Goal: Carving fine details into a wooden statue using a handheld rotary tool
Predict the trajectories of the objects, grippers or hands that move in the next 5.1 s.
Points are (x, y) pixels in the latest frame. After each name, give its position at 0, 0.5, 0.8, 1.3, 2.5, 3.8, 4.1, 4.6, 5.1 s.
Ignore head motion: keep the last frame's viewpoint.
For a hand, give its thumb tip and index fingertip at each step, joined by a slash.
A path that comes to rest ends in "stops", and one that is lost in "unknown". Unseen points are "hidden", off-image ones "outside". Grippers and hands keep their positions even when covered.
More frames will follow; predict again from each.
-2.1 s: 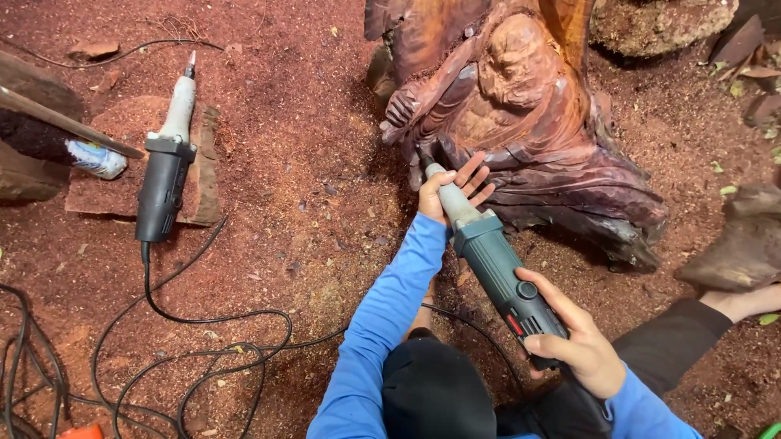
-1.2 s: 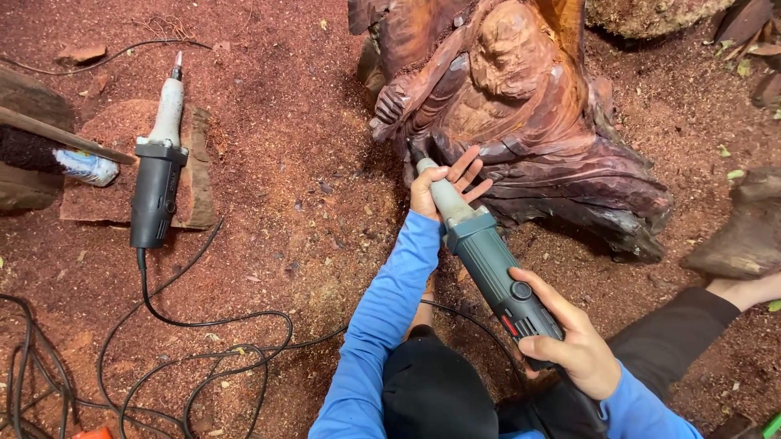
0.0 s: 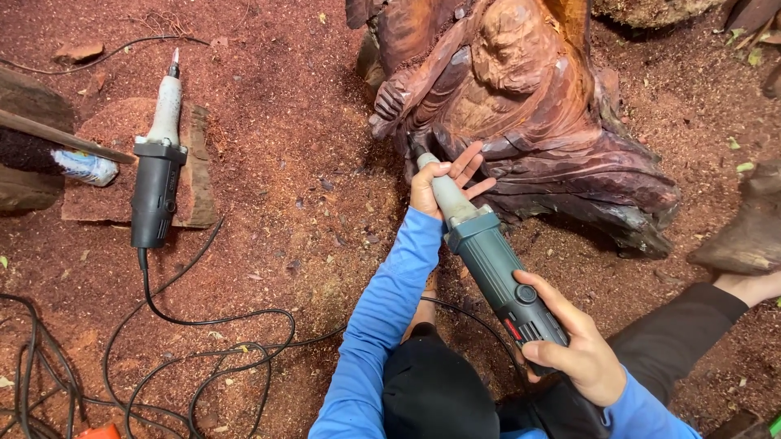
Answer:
left hand: (442, 168)/(446, 165) (445, 167)/(446, 165) (446, 167)/(446, 165) (447, 165)/(447, 156) (448, 162)/(446, 158) (446, 168)/(447, 172) (446, 164)/(468, 152) (446, 169)/(445, 172) (445, 173)/(448, 175)
right hand: (534, 355)/(516, 274) (534, 355)/(517, 274) (535, 356)/(519, 274) (535, 355)/(518, 273) (526, 359)/(517, 279) (514, 349)/(507, 285) (512, 347)/(506, 282) (514, 348)/(507, 283) (518, 351)/(509, 286)

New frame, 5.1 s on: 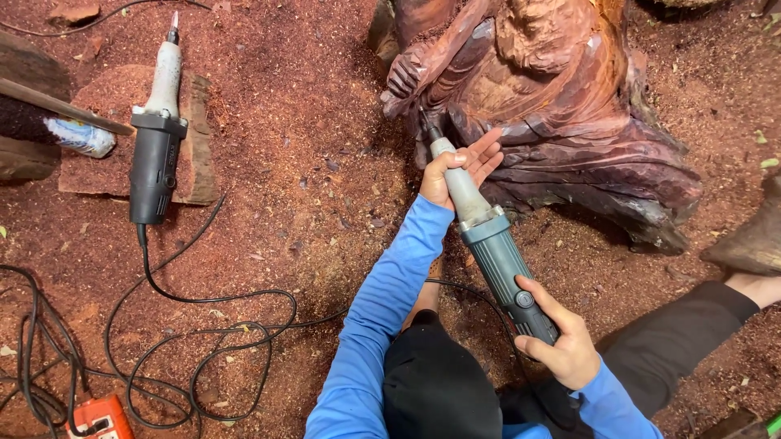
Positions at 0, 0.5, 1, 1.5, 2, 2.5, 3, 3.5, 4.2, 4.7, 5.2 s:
teal and grey rotary grinder: (489, 239) (489, 237) (487, 234) (490, 237) (490, 238) (492, 239) (489, 237) (489, 243) (469, 245) stops
left hand: (459, 160)/(462, 162) (461, 155)/(469, 151) (461, 151)/(468, 146) (460, 157)/(459, 161) (460, 158)/(459, 163) (461, 162)/(462, 165) (458, 160)/(456, 166) (466, 163)/(486, 148) (458, 165)/(460, 163) stops
right hand: (525, 349)/(520, 282) (522, 349)/(520, 283) (519, 346)/(519, 279) (525, 346)/(522, 280) (525, 347)/(523, 279) (530, 348)/(524, 280) (527, 347)/(520, 278) (516, 359)/(520, 290) (494, 351)/(501, 281) stops

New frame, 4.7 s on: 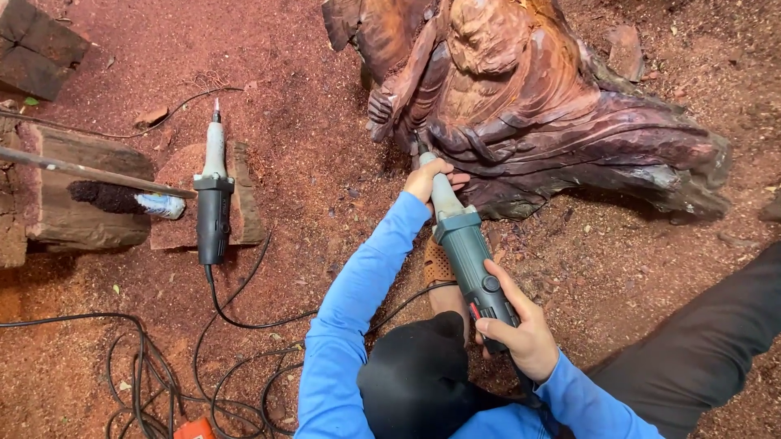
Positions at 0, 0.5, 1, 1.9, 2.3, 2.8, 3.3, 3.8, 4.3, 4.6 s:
teal and grey rotary grinder: (461, 237) (462, 238) (463, 239) (462, 238) (461, 236) (466, 240) (483, 233) (469, 223) (465, 213) (465, 214)
left hand: (446, 168)/(448, 168) (444, 169)/(448, 170) (443, 170)/(447, 171) (443, 170)/(446, 170) (443, 168)/(447, 170) (451, 170)/(459, 171) (452, 170)/(467, 168) (433, 160)/(442, 157) (429, 156)/(459, 133) (428, 156)/(458, 132)
right hand: (485, 329)/(487, 262) (489, 332)/(490, 266) (490, 331)/(490, 269) (489, 330)/(489, 267) (485, 329)/(488, 263) (489, 335)/(494, 269) (522, 327)/(512, 272) (521, 325)/(499, 261) (517, 309)/(490, 245) (520, 310)/(493, 244)

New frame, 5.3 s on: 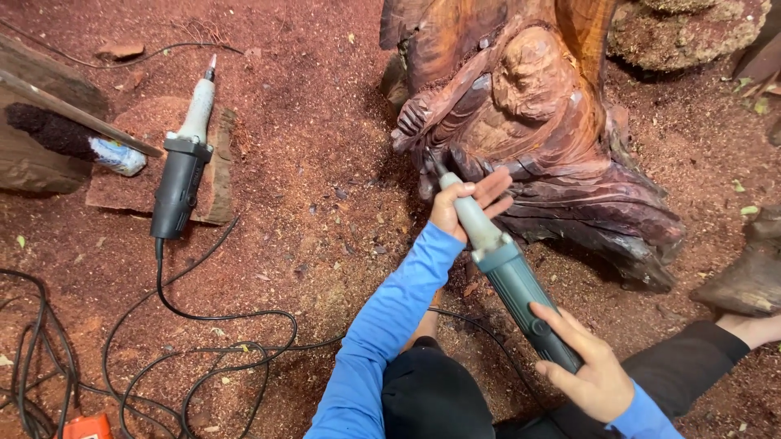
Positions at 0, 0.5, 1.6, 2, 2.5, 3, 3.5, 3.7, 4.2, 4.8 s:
teal and grey rotary grinder: (502, 263) (526, 347) (511, 328) (496, 287) (486, 278) stops
left hand: (469, 191)/(496, 170) (538, 280)/(544, 276) (497, 254)/(497, 254) (478, 219)/(484, 219) (466, 214)/(466, 208) (466, 217)/(466, 213) (465, 218)/(466, 217) stops
right hand: (543, 374)/(533, 307) (535, 438)/(550, 373) (544, 421)/(543, 356) (525, 384)/(527, 322) (516, 369)/(519, 310) (519, 374)/(521, 312) (522, 374)/(522, 311) (524, 374)/(522, 310) (530, 378)/(526, 308) (529, 385)/(525, 312)

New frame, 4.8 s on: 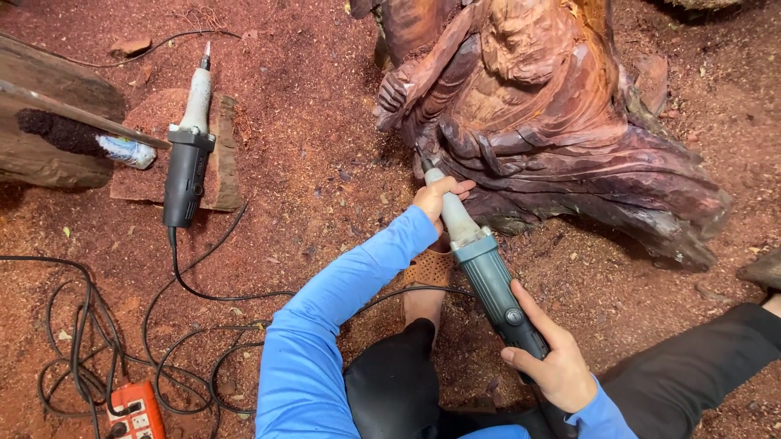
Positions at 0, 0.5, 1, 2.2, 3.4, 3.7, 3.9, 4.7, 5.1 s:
teal and grey rotary grinder: (477, 254) (476, 252) (476, 257) (521, 327) (484, 314) (496, 318) (497, 313) (501, 306) (493, 289)
left hand: (455, 190)/(465, 184) (453, 186)/(465, 183) (455, 189)/(464, 185) (521, 257)/(527, 247) (455, 258)/(460, 248) (471, 259)/(475, 249) (491, 258)/(493, 252) (511, 247)/(508, 242) (493, 229)/(496, 212)
right hand: (511, 361)/(513, 287) (512, 361)/(512, 281) (512, 370)/(515, 291) (549, 438)/(554, 363) (712, 358)/outside (680, 374)/(712, 358) (518, 392)/(521, 336) (501, 382)/(518, 324) (495, 366)/(521, 315)

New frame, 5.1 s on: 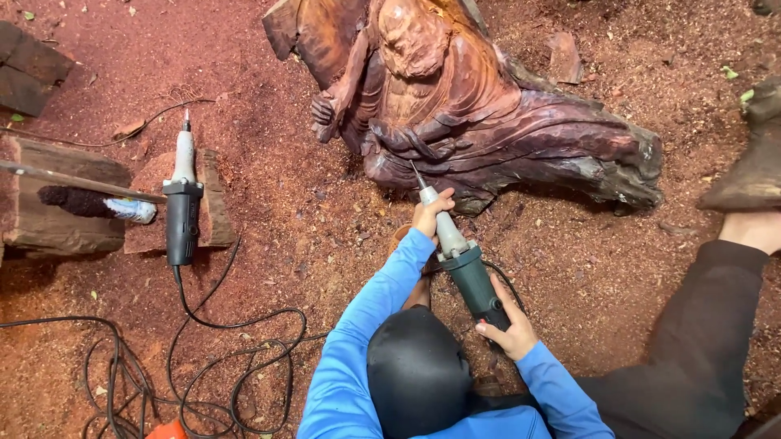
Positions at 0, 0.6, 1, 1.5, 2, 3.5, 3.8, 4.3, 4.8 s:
teal and grey rotary grinder: (461, 260) (463, 258) (463, 259) (471, 259) (472, 258) (492, 256) (494, 254) (495, 255) (503, 255)
left hand: (448, 205)/(451, 191) (457, 203)/(451, 188) (454, 204)/(449, 190) (464, 205)/(460, 193) (464, 201)/(462, 192) (481, 198)/(477, 190) (483, 197)/(480, 188) (487, 195)/(482, 190) (499, 195)/(494, 187)
right hand: (478, 330)/(492, 277) (473, 326)/(490, 274) (471, 323)/(490, 273) (477, 324)/(498, 275) (478, 325)/(498, 275) (500, 321)/(519, 272) (501, 320)/(521, 270) (501, 321)/(522, 272) (507, 320)/(530, 272)

